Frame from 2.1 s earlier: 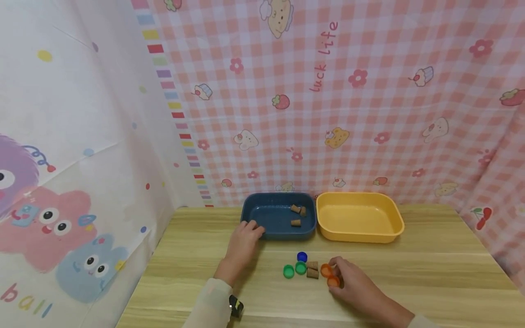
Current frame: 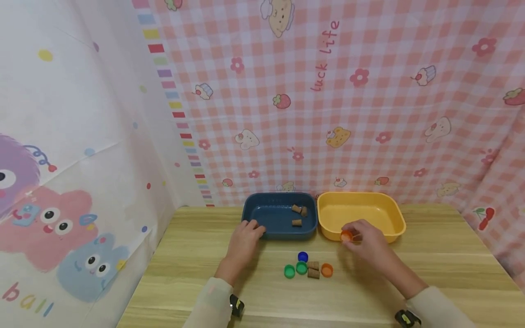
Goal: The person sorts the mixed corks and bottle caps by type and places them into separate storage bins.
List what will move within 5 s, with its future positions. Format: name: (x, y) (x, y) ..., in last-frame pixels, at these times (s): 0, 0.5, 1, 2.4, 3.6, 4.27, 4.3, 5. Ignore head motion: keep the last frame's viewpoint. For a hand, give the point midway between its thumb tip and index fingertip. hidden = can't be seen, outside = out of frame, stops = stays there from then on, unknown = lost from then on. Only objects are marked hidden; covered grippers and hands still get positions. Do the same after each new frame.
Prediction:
orange bottle cap: (346, 237) (350, 223) (352, 217) (352, 213) (351, 220) stops
right hand: (338, 233) (343, 221) (344, 213) (344, 212) (341, 212) (337, 212) (338, 212) (336, 227)

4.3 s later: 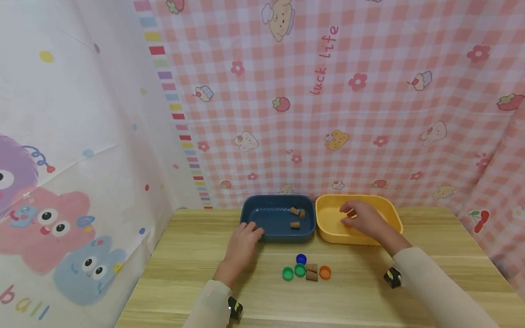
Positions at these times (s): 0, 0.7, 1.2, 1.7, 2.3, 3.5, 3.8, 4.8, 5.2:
orange bottle cap: (325, 272) (325, 272) (325, 272) (325, 272) (325, 272) (327, 267) (328, 261) (333, 234) (336, 222)
right hand: (336, 215) (334, 229) (327, 244) (319, 262) (316, 270) (318, 265) (319, 258) (325, 232) (327, 222)

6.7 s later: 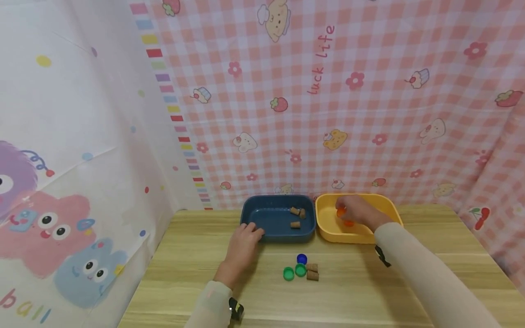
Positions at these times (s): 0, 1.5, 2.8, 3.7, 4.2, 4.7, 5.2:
right hand: (334, 211) (331, 207) (321, 240) (310, 261) stops

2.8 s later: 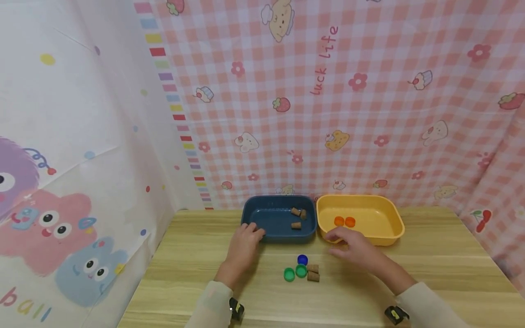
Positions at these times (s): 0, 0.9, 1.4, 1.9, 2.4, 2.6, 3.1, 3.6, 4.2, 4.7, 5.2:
brown cork: (313, 268) (313, 268) (313, 268) (313, 267) (314, 267) (314, 266) (314, 261) (314, 251) (311, 233) (308, 225) (302, 217)
right hand: (322, 241) (311, 261) (310, 263) (310, 263) (312, 261) (312, 261) (314, 256) (312, 248) (311, 232) (307, 224) (302, 217)

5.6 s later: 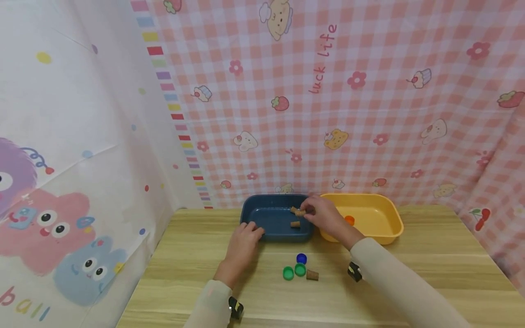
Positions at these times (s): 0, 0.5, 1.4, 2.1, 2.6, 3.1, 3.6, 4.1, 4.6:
right hand: (299, 212) (298, 209) (294, 208) (297, 208) (299, 214) (300, 225) (305, 239) (308, 260) (307, 273)

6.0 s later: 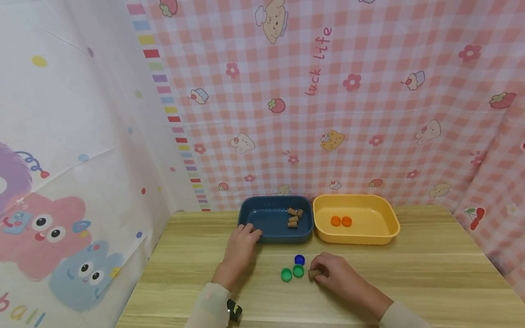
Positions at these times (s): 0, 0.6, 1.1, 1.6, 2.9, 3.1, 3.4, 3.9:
brown cork: (314, 272) (314, 258) (309, 237) (300, 223) (293, 216) stops
right hand: (308, 270) (309, 255) (305, 235) (296, 221) (288, 215) stops

